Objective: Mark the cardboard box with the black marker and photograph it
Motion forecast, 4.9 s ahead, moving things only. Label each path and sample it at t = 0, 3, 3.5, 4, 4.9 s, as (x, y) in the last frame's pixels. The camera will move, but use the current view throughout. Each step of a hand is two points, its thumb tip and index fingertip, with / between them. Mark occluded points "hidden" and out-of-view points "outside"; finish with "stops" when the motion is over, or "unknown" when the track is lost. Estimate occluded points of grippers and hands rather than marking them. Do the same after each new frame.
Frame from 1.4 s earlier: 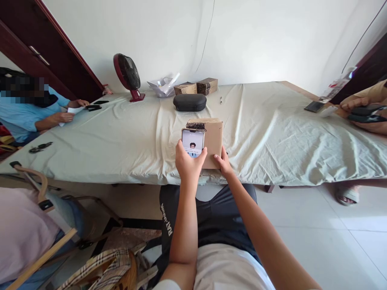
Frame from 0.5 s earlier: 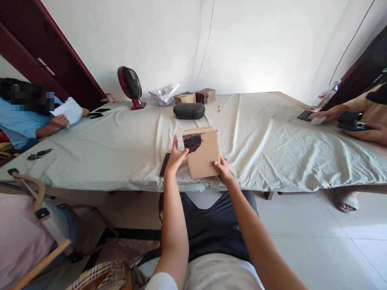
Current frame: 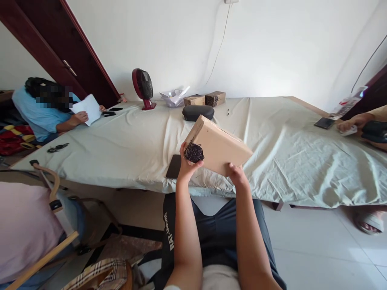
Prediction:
cardboard box with black scribbled corner: (216, 147) (215, 155) (227, 157) (227, 169) (222, 156)
left hand: (201, 162)/(181, 142) (187, 171)/(179, 150) (203, 173)/(177, 145) (214, 189)/(202, 149) (206, 160)/(194, 145)
right hand: (231, 165)/(229, 154) (245, 165)/(257, 140) (239, 173)/(269, 139) (275, 159)/(245, 142) (252, 159)/(244, 152)

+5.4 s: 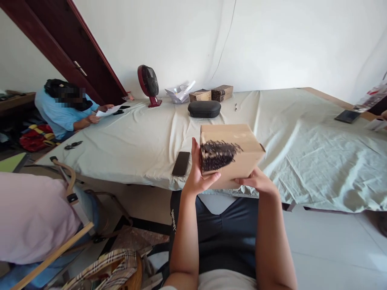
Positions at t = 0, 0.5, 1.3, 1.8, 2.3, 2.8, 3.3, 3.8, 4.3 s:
cardboard box with black scribbled corner: (230, 155) (227, 166) (206, 164) (208, 162) (209, 162) (212, 162) (210, 164) (207, 159) (203, 159)
black marker: hidden hidden (234, 156) (226, 149) (215, 139) (198, 123) (196, 131) (243, 140) (230, 159)
left hand: (221, 174)/(199, 142) (221, 180)/(208, 166) (201, 163)/(180, 143) (202, 168)/(183, 146) (203, 171)/(185, 147) (208, 170)/(187, 146) (207, 171)/(188, 146) (201, 168)/(182, 146) (196, 167)/(178, 149)
right hand: (235, 179)/(233, 158) (238, 188)/(230, 165) (228, 155)/(230, 150) unknown

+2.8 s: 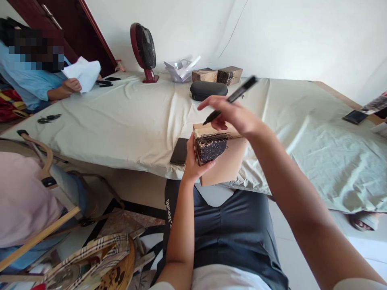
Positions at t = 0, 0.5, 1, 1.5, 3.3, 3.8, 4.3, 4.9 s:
cardboard box with black scribbled corner: (221, 155) (218, 156) (214, 149) (208, 149) (203, 151) (212, 147) stops
black smartphone: (180, 151) (180, 151) (180, 151) (180, 151) hidden (176, 152) (195, 155) (179, 151)
black marker: (231, 99) (225, 111) (263, 132) (237, 151) (248, 149) stops
left hand: (215, 163)/(192, 132) (215, 163)/(193, 133) (208, 160)/(185, 132) (201, 158)/(180, 135) unknown
right hand: (210, 98)/(210, 114) (205, 124)/(212, 125) (258, 133)/(257, 126) (240, 157)/(236, 150) (212, 183)/(227, 148) (214, 177)/(231, 147) (214, 176)/(231, 146) (217, 174)/(231, 145)

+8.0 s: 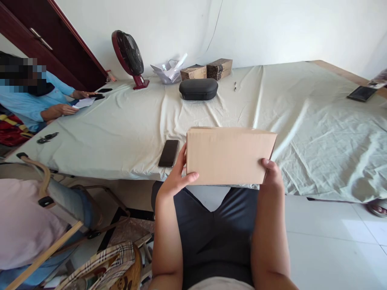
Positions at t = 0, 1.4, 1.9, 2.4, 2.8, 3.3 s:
cardboard box with black scribbled corner: (230, 155) (213, 157) (209, 177) (224, 150) (229, 152) (218, 154)
left hand: (198, 173)/(190, 144) (186, 182)/(174, 143) (211, 202)/(211, 171) (191, 170)/(185, 139) (213, 186)/(194, 143) (211, 171)/(194, 156)
right hand: (260, 158)/(250, 143) (220, 190)/(245, 132) (263, 146)/(231, 140) (267, 151)/(244, 141) (239, 163)/(232, 146) (229, 178)/(226, 154)

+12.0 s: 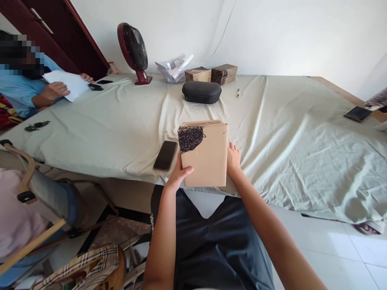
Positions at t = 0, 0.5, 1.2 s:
cardboard box with black scribbled corner: (204, 153) (206, 155) (208, 160)
black marker: hidden (248, 154) (211, 115)
left hand: (193, 167)/(186, 147) (193, 174)/(188, 153) (199, 181)/(184, 152)
right hand: (225, 149)/(222, 149) (239, 148)/(233, 144) (189, 131)/(193, 134)

